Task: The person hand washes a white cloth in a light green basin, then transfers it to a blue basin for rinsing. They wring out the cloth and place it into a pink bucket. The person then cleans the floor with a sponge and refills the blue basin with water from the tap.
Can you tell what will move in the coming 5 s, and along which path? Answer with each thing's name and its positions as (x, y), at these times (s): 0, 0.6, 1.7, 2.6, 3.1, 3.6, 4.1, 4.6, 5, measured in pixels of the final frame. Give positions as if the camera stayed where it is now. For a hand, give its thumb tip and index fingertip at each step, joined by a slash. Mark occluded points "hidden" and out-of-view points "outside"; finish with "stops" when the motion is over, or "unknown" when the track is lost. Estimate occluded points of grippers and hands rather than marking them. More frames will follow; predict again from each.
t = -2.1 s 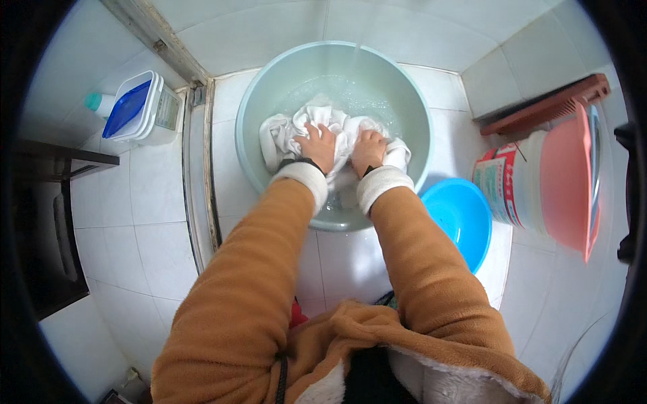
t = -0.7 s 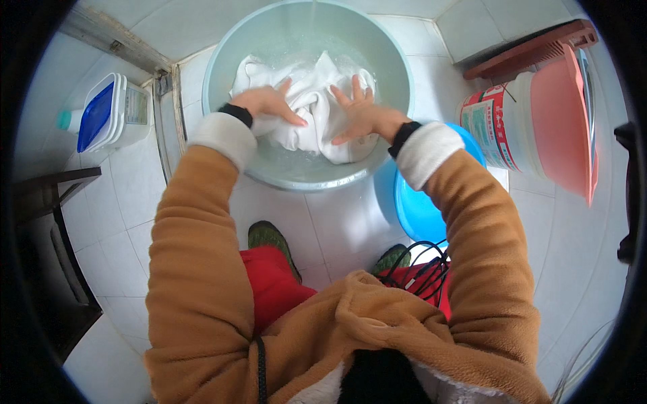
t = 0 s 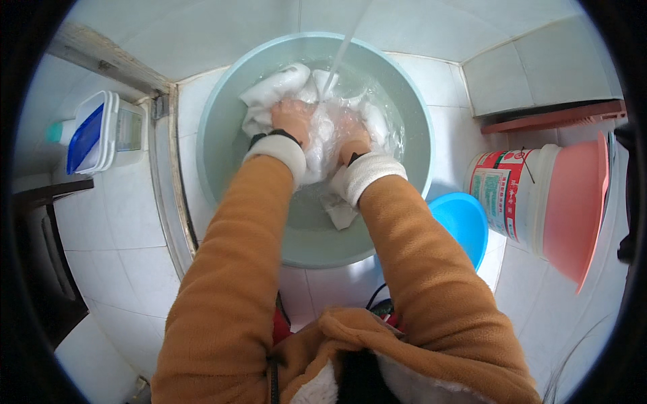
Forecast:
white cloth: (318, 126) (320, 185) (326, 207) (323, 141) (356, 230) (386, 286) (306, 201) (467, 298) (467, 298)
blue basin: (455, 230) (455, 230) (455, 230) (455, 230) (432, 245) (424, 225) (450, 156) (355, 126) (348, 139)
left hand: (305, 125)/(311, 107) (282, 188)/(310, 169) (279, 154)/(280, 99) (296, 137)/(301, 119) (280, 200)/(279, 199) (264, 203)/(267, 198) (304, 223)/(306, 217) (302, 244)/(310, 237) (318, 238)/(317, 203)
right hand: (333, 154)/(333, 119) (357, 194)/(346, 172) (374, 176)/(379, 138) (332, 150)/(346, 133) (459, 227)/(472, 211) (441, 281)/(440, 277) (511, 250)/(511, 226) (396, 72)/(401, 75) (402, 85)/(395, 95)

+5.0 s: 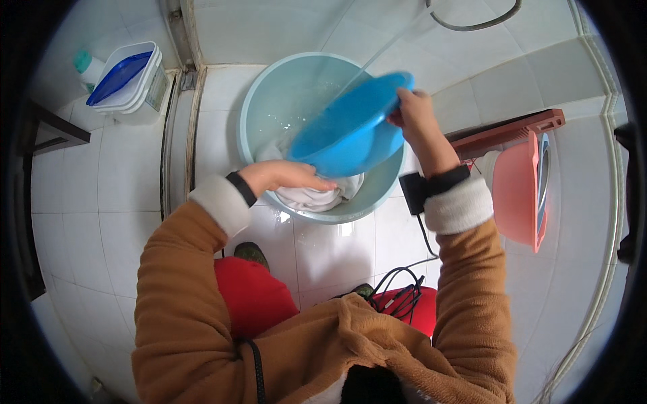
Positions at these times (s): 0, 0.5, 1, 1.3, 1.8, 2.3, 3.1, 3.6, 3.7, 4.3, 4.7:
blue basin: (352, 126) (326, 119) (355, 135) (387, 152) (401, 244) (425, 259) (420, 256) (416, 256) (416, 255) (457, 287) (445, 309)
dark gray scrubbing rag: hidden hidden (434, 321) (434, 321) (424, 317) (427, 267) (469, 257) (432, 264) (434, 258) (439, 286) (439, 295)
left hand: (331, 187)/(320, 175) (282, 85)/(269, 90) (293, 112)/(288, 102) (348, 136)/(347, 113) (398, 223)/(400, 206) (426, 242)/(434, 229) (417, 242)/(417, 229) (412, 241)/(413, 227) (412, 240)/(413, 226) (451, 285)/(467, 273) (433, 311)/(450, 308)
right hand: (398, 88)/(392, 95) (378, 115)/(371, 112) (389, 178)/(379, 167) (448, 238)/(429, 224) (409, 309)/(416, 307) (402, 264)/(405, 253) (449, 251)/(455, 242) (408, 259)/(417, 246) (404, 255)/(413, 242) (420, 276)/(430, 276) (409, 292)/(421, 299)

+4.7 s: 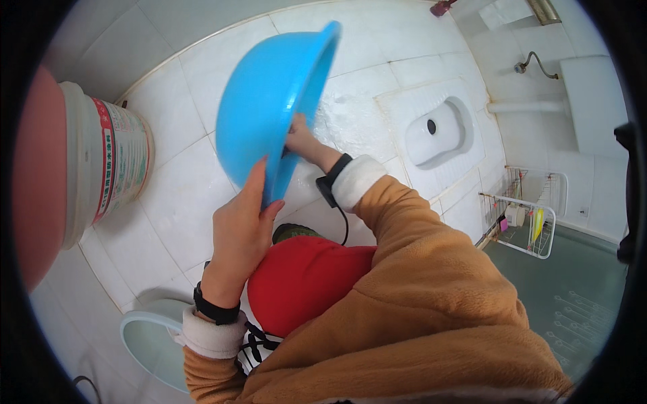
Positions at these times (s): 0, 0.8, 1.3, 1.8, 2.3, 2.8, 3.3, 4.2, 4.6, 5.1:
blue basin: (275, 113) (225, 138) (197, 148) (189, 189) (196, 214) (235, 202) (241, 176) (257, 142) (255, 166) (244, 173)
dark gray scrubbing rag: (252, 129) (289, 143) (333, 132) (310, 148) (424, 206) (463, 238) (448, 180) (511, 141) (488, 61) (524, 135)
left hand: (273, 205)/(257, 159) (201, 235)/(184, 212) (184, 252)/(159, 233) (199, 278)/(166, 264) (202, 280)/(173, 264) (227, 263)/(219, 252) (243, 249)/(240, 241) (225, 201)/(221, 195) (195, 206)/(187, 196) (184, 225)/(185, 217)
right hand: (272, 138)/(284, 96) (294, 149)/(279, 127) (326, 156)/(334, 123) (321, 170)/(308, 139) (426, 214)/(431, 198) (456, 237)/(466, 232) (428, 172)/(440, 176) (496, 126)/(501, 139) (457, 37)/(461, 47) (542, 43)/(544, 41)

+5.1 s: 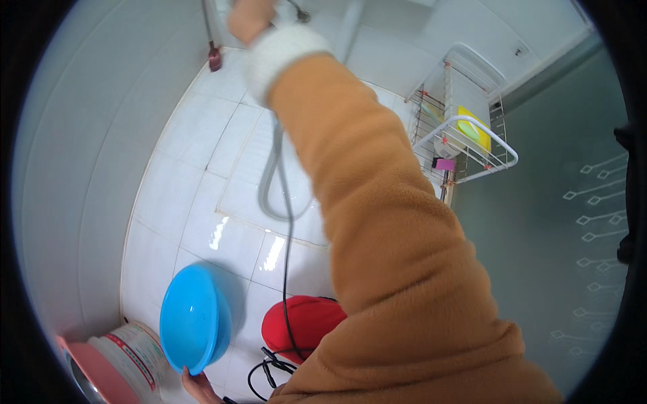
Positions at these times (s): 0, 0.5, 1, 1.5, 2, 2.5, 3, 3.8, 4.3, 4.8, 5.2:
white cloth: outside outside outside outside outside outside outside outside outside (223, 332) (229, 322)
light green basin: outside outside outside outside outside outside outside (203, 351) (216, 360) stops
blue basin: (194, 319) (192, 322) (203, 314) (210, 340) (201, 354) (202, 365) outside outside outside stops
dark gray scrubbing rag: (331, 85) (434, 88) hidden hidden hidden hidden hidden hidden hidden hidden hidden
left hand: (182, 366)/(183, 360) (191, 368)/(192, 364) (209, 365)/(204, 358) outside outside outside outside (280, 393)/(263, 386) outside (219, 403)/(204, 395) (235, 370)/(204, 356)
right hand: (238, 3)/outside (419, 96)/(429, 91) (291, 201)/(290, 194) (219, 304)/(220, 297) (211, 327)/(214, 322) (221, 346)/(225, 339) (211, 396)/(197, 380) outside (166, 360)/(151, 331) (215, 337)/(202, 316) (240, 331)/(230, 336)

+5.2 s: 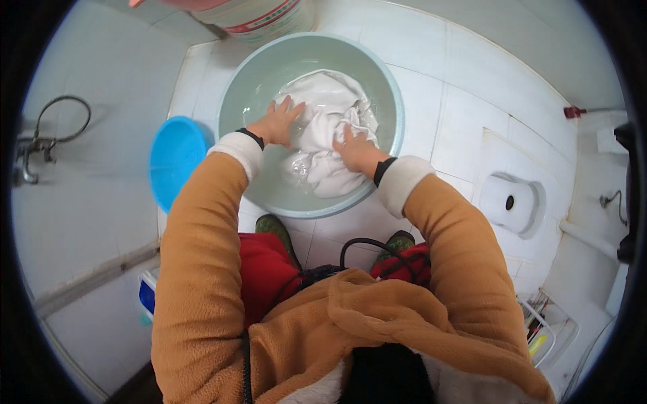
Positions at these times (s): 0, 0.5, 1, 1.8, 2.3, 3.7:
white cloth: (329, 131) (321, 136) (288, 84) (325, 146) (320, 130) (324, 128)
left hand: (289, 150)/(299, 107) (268, 122)/(266, 123) (122, 58)/(139, 49) (307, 143)/(306, 100) (294, 126)/(300, 106) (300, 146)/(304, 102)
right hand: (352, 156)/(335, 141) (354, 120)/(346, 106) (359, 39)/outside (322, 141)/(316, 107) (321, 116)/(323, 95) (337, 150)/(329, 105)

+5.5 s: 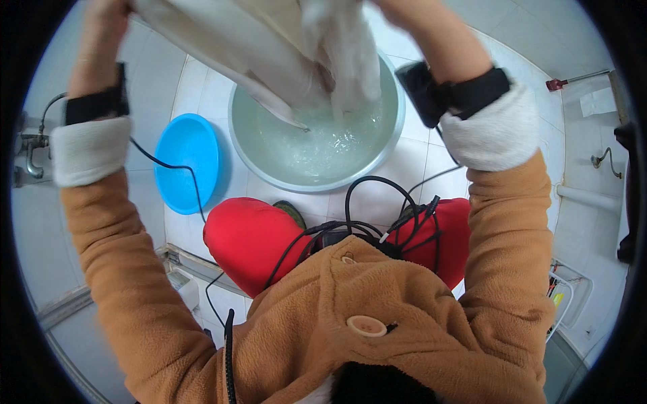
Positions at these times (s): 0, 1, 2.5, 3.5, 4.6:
white cloth: (288, 45) (318, 102) (312, 109) (321, 84) (359, 78)
left hand: outside (317, 110)/(307, 89) (267, 83)/(254, 97) (256, 30)/(252, 49) (302, 109)/(305, 109)
right hand: outside (332, 108)/(323, 81) outside (365, 37)/(367, 30) outside

